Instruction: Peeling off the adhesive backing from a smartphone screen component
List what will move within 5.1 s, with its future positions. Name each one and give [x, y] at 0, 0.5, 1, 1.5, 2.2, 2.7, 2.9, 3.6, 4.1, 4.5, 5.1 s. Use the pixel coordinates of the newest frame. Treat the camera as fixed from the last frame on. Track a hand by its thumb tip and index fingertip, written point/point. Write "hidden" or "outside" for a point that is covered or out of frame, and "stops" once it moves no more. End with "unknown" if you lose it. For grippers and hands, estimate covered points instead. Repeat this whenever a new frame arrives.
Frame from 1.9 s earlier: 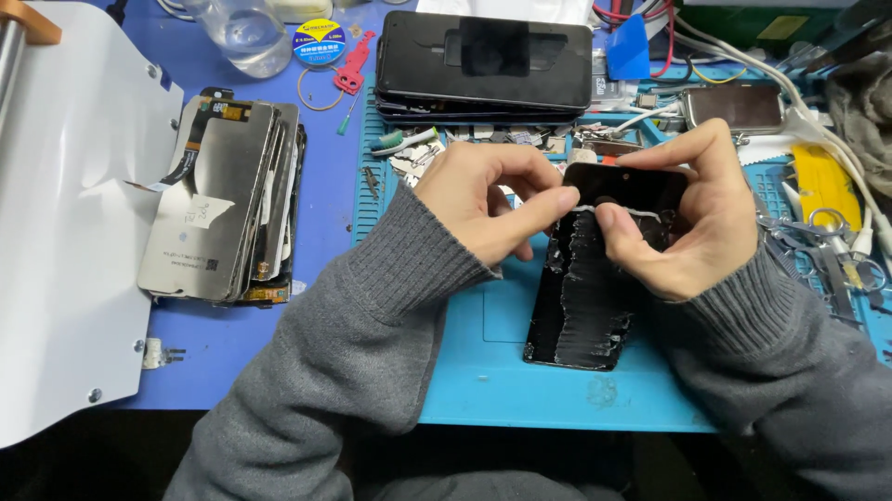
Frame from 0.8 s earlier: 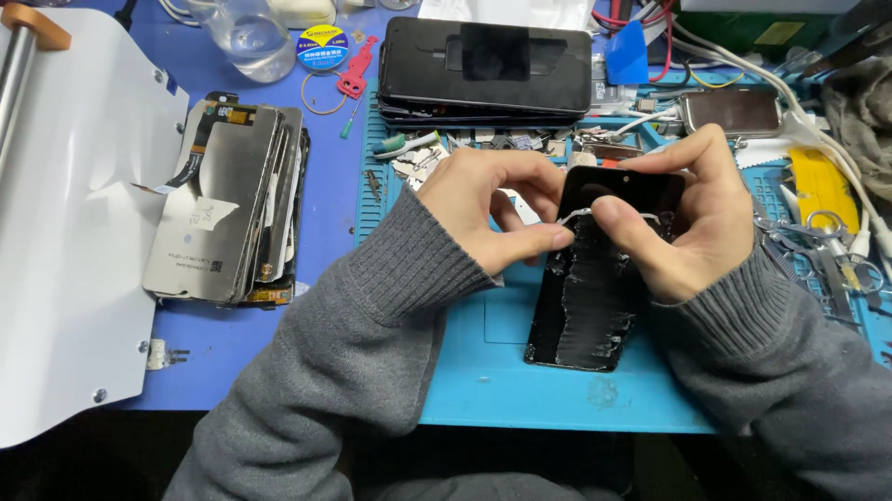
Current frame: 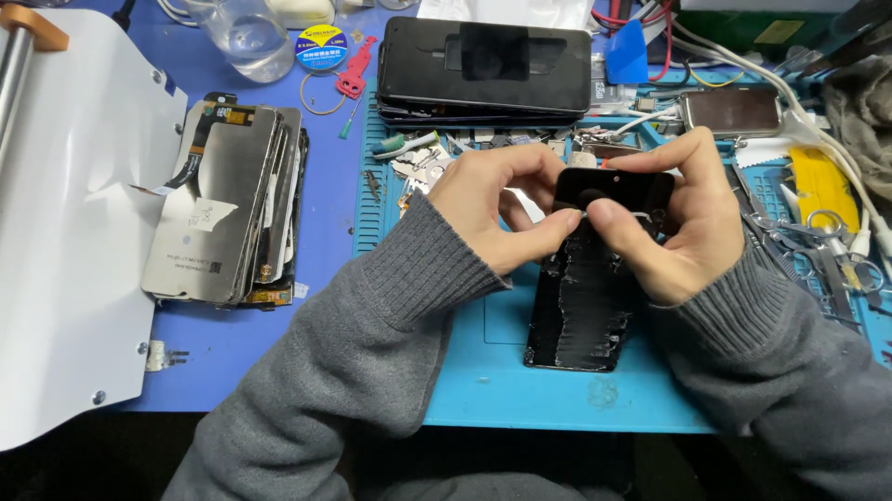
black smartphone screen panel with adhesive layer: [594, 270] [593, 270] [589, 272] [590, 273] [591, 274] [585, 273] [587, 274] [575, 276] [576, 277] [588, 273] [589, 273]
left hand: [573, 215]/[567, 205] [595, 197]/[586, 203] [587, 212]/[591, 207] [592, 199]/[585, 204] [605, 203]/[595, 205] [592, 208]/[559, 218] [594, 207]/[568, 216] [579, 212]/[569, 212] [579, 211]/[562, 208] [590, 210]/[571, 208] [591, 209]/[579, 206]
right hand: [605, 205]/[630, 169] [611, 226]/[626, 166] [619, 201]/[624, 170] [618, 223]/[626, 170] [635, 219]/[631, 166] [621, 202]/[626, 178] [627, 215]/[611, 173] [652, 182]/[647, 223] [642, 214]/[638, 224] [647, 212]/[647, 231] [647, 214]/[651, 241]

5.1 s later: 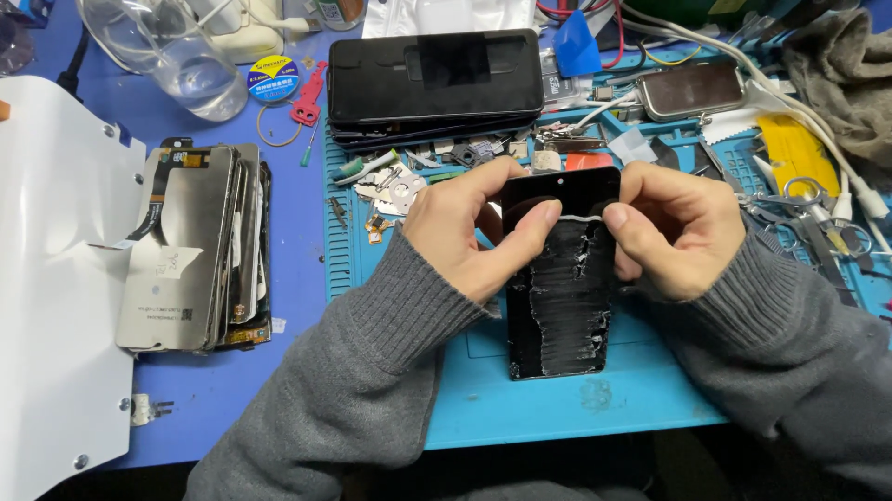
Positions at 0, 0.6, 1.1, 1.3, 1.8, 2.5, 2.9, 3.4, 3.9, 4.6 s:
left hand: [551, 212]/[541, 210] [554, 214]/[535, 215] [552, 213]/[533, 213] [551, 215]/[534, 213] [552, 212]/[532, 214] [550, 213]/[535, 214] [552, 212]/[538, 211] [550, 216]/[538, 210] [549, 215]/[542, 199] [551, 218]/[551, 182]
right hand: [609, 208]/[619, 234] [614, 213]/[603, 230] [609, 208]/[610, 239] [618, 218]/[609, 234] [610, 216]/[604, 231] [615, 228]/[570, 191] [601, 217]/[563, 186] [625, 204]/[563, 190] [588, 209]/[566, 188] [588, 212]/[570, 192]

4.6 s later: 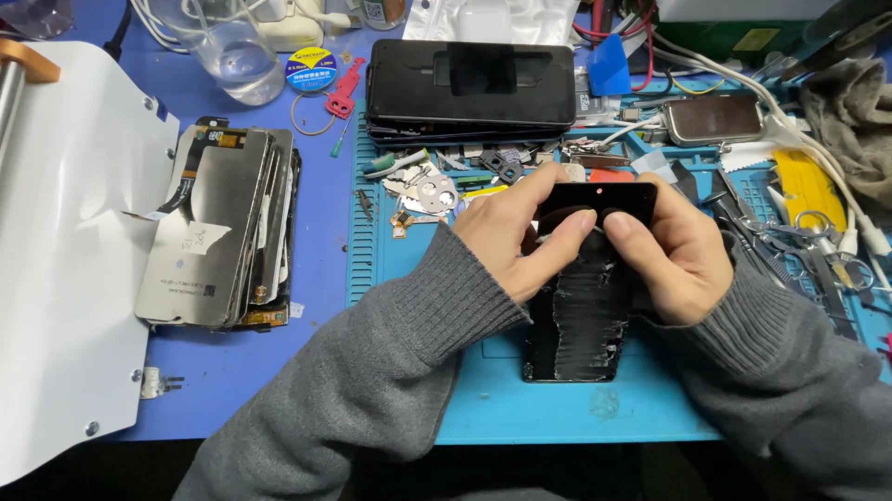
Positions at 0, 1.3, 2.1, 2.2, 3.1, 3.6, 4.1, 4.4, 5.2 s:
left hand: [588, 224]/[588, 189] [582, 236]/[578, 198] [603, 239]/[590, 202] [602, 240]/[594, 200] [590, 229]/[582, 205] [583, 241]/[579, 200] [576, 236]/[576, 200] [570, 246]/[575, 186] [562, 252]/[576, 189]
right hand: [619, 223]/[601, 202] [616, 216]/[611, 219] [624, 222]/[618, 231] [606, 224]/[614, 230] [607, 232]/[620, 232] [619, 231]/[617, 233] [615, 237]/[618, 220] [614, 235]/[615, 216] [602, 242]/[614, 211]

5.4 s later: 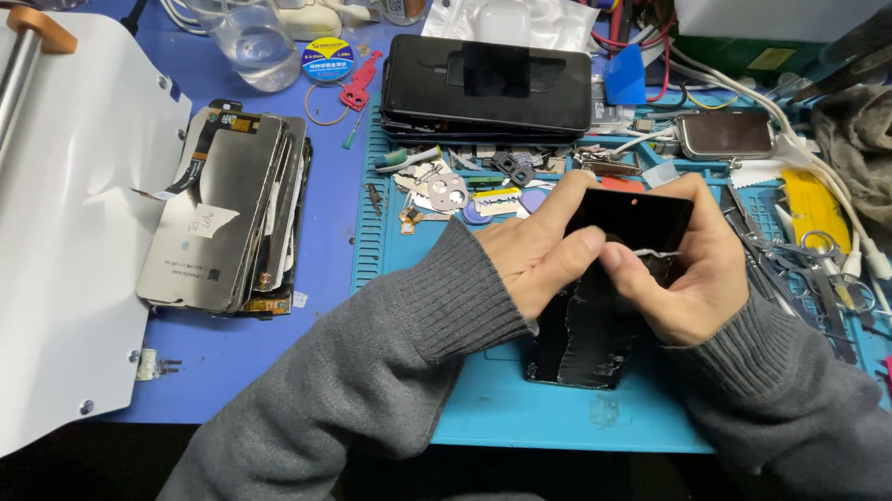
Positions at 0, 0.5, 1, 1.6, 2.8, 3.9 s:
left hand: [590, 243]/[599, 202] [580, 256]/[595, 188] [597, 237]/[619, 192] [604, 235]/[621, 195] [579, 239]/[542, 266] [604, 255]/[596, 204]
right hand: [608, 251]/[637, 215] [628, 247]/[633, 219] [608, 254]/[638, 214] [618, 251]/[639, 217] [628, 246]/[639, 210] [646, 245]/[625, 212]

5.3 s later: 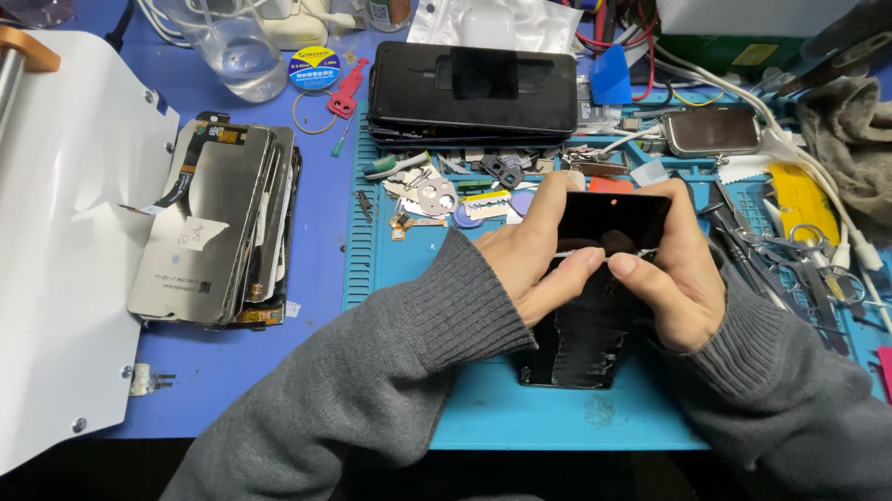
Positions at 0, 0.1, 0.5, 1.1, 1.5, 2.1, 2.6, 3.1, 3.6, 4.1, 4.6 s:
left hand: [596, 257]/[587, 193] [592, 260]/[588, 193] [597, 243]/[586, 195] [586, 257]/[596, 196] [592, 247]/[594, 198] [577, 275]/[593, 195] [579, 266]/[595, 190] [594, 249]/[601, 193] [579, 266]/[608, 191] [581, 246]/[539, 258] [586, 247]/[559, 261]
right hand: [625, 257]/[624, 207] [628, 255]/[621, 206] [608, 255]/[625, 204] [601, 253]/[622, 207] [599, 263]/[625, 207] [595, 258]/[621, 205] [625, 259]/[625, 212] [597, 262]/[626, 207] [624, 252]/[629, 215] [621, 252]/[641, 208] [624, 254]/[646, 209]

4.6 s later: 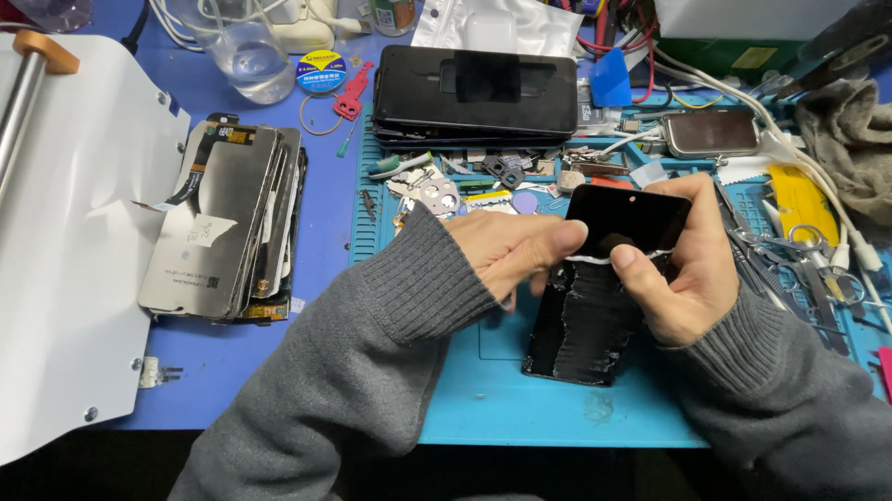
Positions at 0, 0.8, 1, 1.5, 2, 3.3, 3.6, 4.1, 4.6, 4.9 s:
black smartphone screen panel with adhesive layer: [598, 285] [596, 286] [595, 287] [586, 294] [576, 306] [597, 272] [593, 268] [588, 282] stops
left hand: [585, 242]/[558, 257] [601, 243]/[620, 196] [600, 256]/[619, 198] [590, 252]/[610, 220] [626, 281]/[626, 204] [625, 260]/[610, 225] [621, 261]/[612, 223] [614, 253]/[619, 198] [613, 259]/[629, 206] [611, 256]/[628, 192]
right hand: [623, 250]/[645, 206] [627, 249]/[643, 201] [635, 251]/[638, 200] [645, 238]/[654, 280] [635, 259]/[645, 284] [661, 246]/[661, 236] [685, 237]/[657, 252] [661, 244]/[658, 272] [645, 248]/[649, 274] [657, 245]/[648, 270]

